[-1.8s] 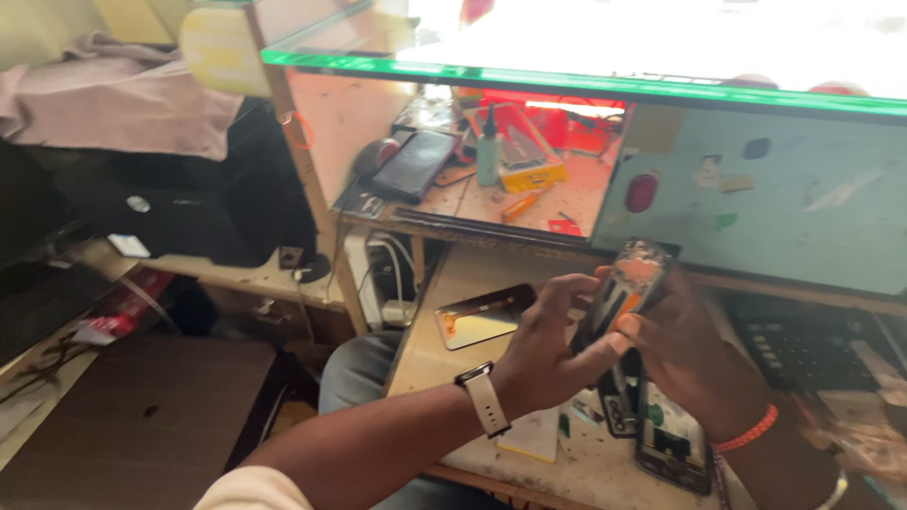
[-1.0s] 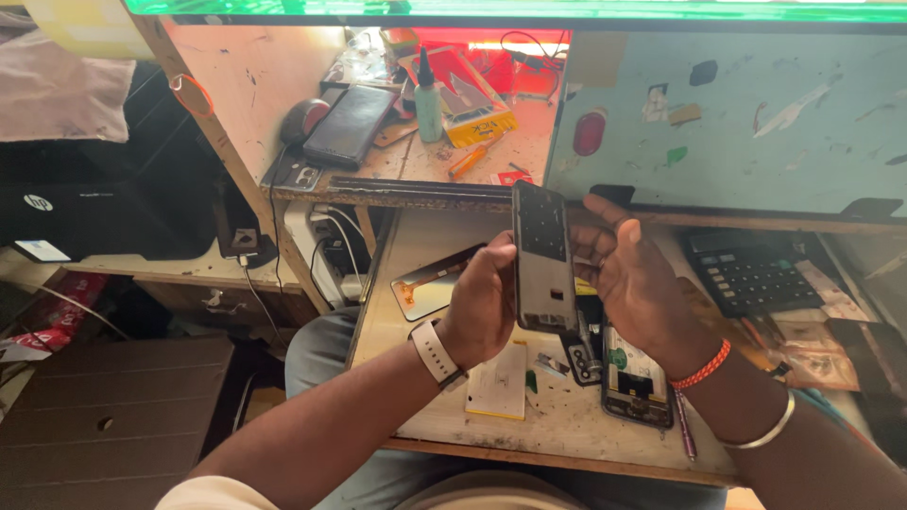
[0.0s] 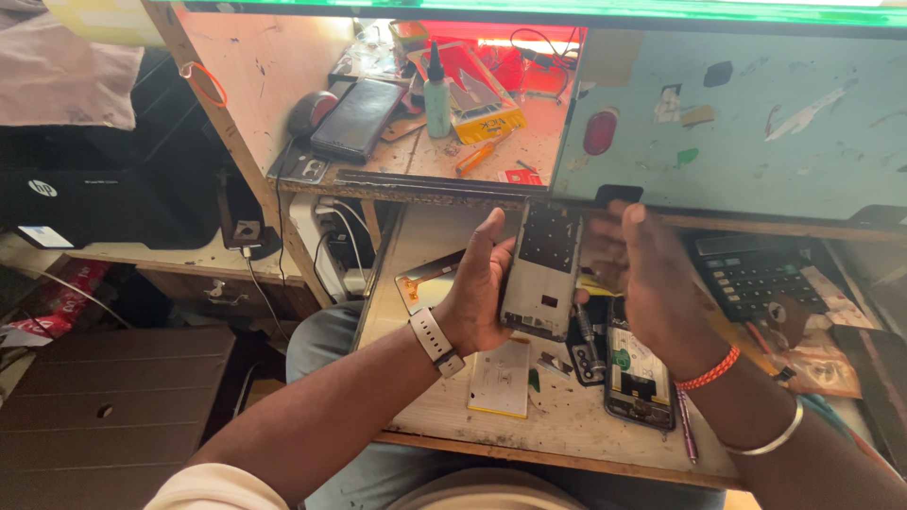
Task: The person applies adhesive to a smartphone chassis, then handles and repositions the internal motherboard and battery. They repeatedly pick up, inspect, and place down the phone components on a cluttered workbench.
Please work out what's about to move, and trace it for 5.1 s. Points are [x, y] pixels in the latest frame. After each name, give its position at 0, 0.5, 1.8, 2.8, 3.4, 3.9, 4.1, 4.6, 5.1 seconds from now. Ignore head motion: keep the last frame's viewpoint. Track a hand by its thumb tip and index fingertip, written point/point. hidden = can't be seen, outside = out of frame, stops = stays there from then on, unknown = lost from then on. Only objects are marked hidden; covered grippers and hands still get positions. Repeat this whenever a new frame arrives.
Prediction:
black and gray smartphone chassis: [543, 271] [537, 274] [534, 275] [524, 281] [520, 274] [531, 272] [534, 273] [549, 280] [545, 280]
left hand: [495, 209]/[567, 236] [490, 213]/[557, 236] [503, 228]/[546, 238] [497, 226]/[531, 235] [488, 224]/[519, 229] [499, 224]/[536, 235] [500, 221]/[544, 235] [495, 218]/[551, 236] [487, 213]/[546, 233]
right hand: [639, 214]/[610, 209] outside [634, 261]/[641, 241] [627, 265]/[686, 207] [591, 301]/[596, 287] [602, 293]/[613, 279] [595, 300]/[599, 281] [569, 354]/[601, 234] [577, 375]/[611, 229]

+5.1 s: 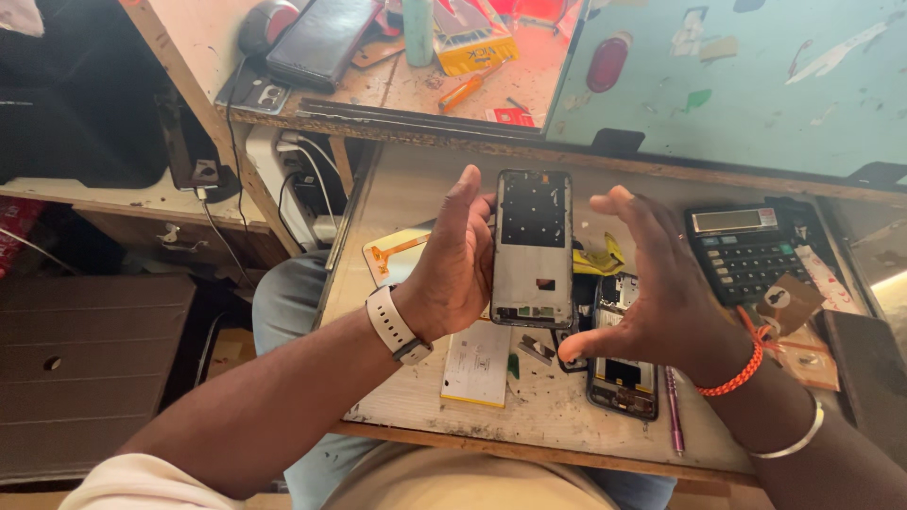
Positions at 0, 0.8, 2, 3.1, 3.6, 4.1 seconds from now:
left hand: [468, 166]/[537, 190] [507, 194]/[557, 206] [505, 188]/[562, 208] [522, 261]/[524, 196] stops
right hand: [564, 359]/[618, 191] [585, 260]/[613, 199] [591, 251]/[612, 197] [661, 219]/[701, 169] [671, 199]/[690, 156] [667, 220]/[678, 192]

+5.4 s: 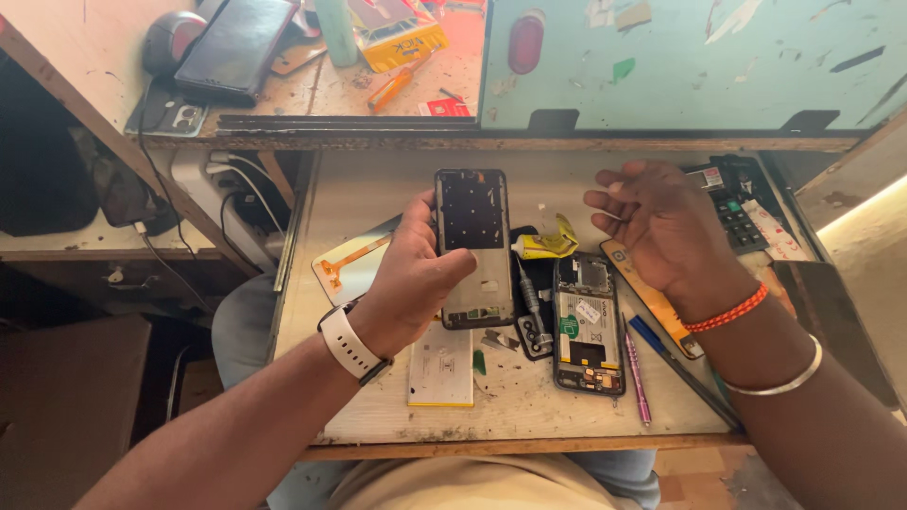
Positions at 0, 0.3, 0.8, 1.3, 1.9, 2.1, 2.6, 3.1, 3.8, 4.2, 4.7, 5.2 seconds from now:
black and gray smartphone chassis: [473, 248] [479, 244] [472, 251] [419, 209] [407, 207] [378, 188] [393, 202] [442, 232] [464, 314] [457, 322] stops
white phone battery with yellow edges: [442, 366] [442, 366] [442, 366] [442, 366] [474, 323] [485, 316] [510, 306] [519, 316] stops
left hand: [470, 259]/[466, 193] [459, 217]/[470, 187] [406, 184]/[467, 189] [360, 162]/[393, 155] [352, 158]/[381, 145] [311, 143]/[355, 129] [331, 150]/[369, 138] [369, 159]/[436, 163] [459, 220]/[464, 263] [427, 213]/[438, 171] [264, 234]/[225, 205] [390, 220]/[357, 195]
right hand: [623, 187]/[631, 168] [615, 183]/[599, 175] [542, 248]/[552, 200] [483, 415]/[459, 334] [475, 368]/[470, 289] [489, 363]/[478, 274] [526, 350]/[509, 254] [519, 329]/[526, 229] [513, 313]/[522, 215] [513, 304]/[520, 211] [512, 268]/[538, 200] [517, 266]/[538, 226]

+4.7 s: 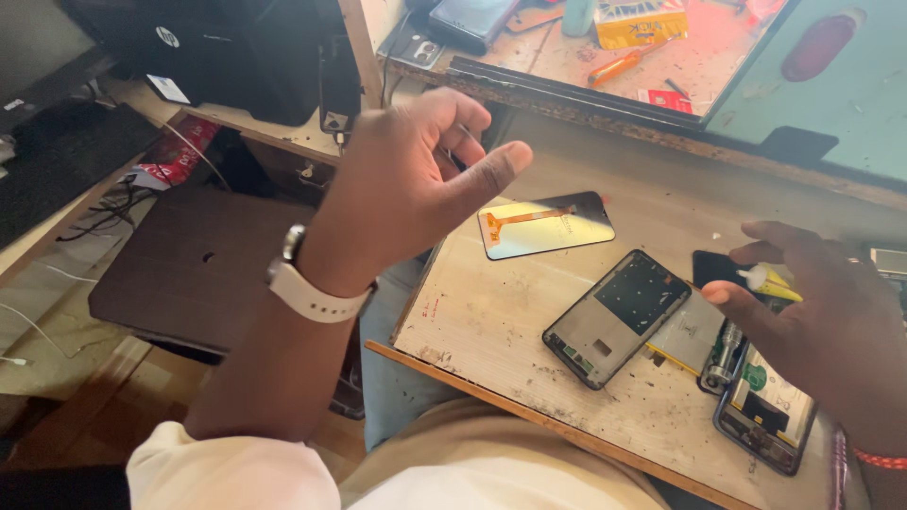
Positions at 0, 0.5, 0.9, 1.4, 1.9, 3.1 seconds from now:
black and gray smartphone chassis: [616, 317] [616, 317] [616, 317] [616, 325] [614, 327] [634, 256]
left hand: [522, 162]/[481, 127] [639, 189]/[605, 156] [660, 229]/[628, 223] [637, 304]/[604, 246] [633, 302]/[600, 247] [625, 235]/[627, 201]
right hand: [703, 290]/[760, 230] [716, 289]/[758, 257] [706, 293]/[745, 263] [695, 298]/[727, 265] [665, 350]/[687, 310] [778, 308]/[852, 259]

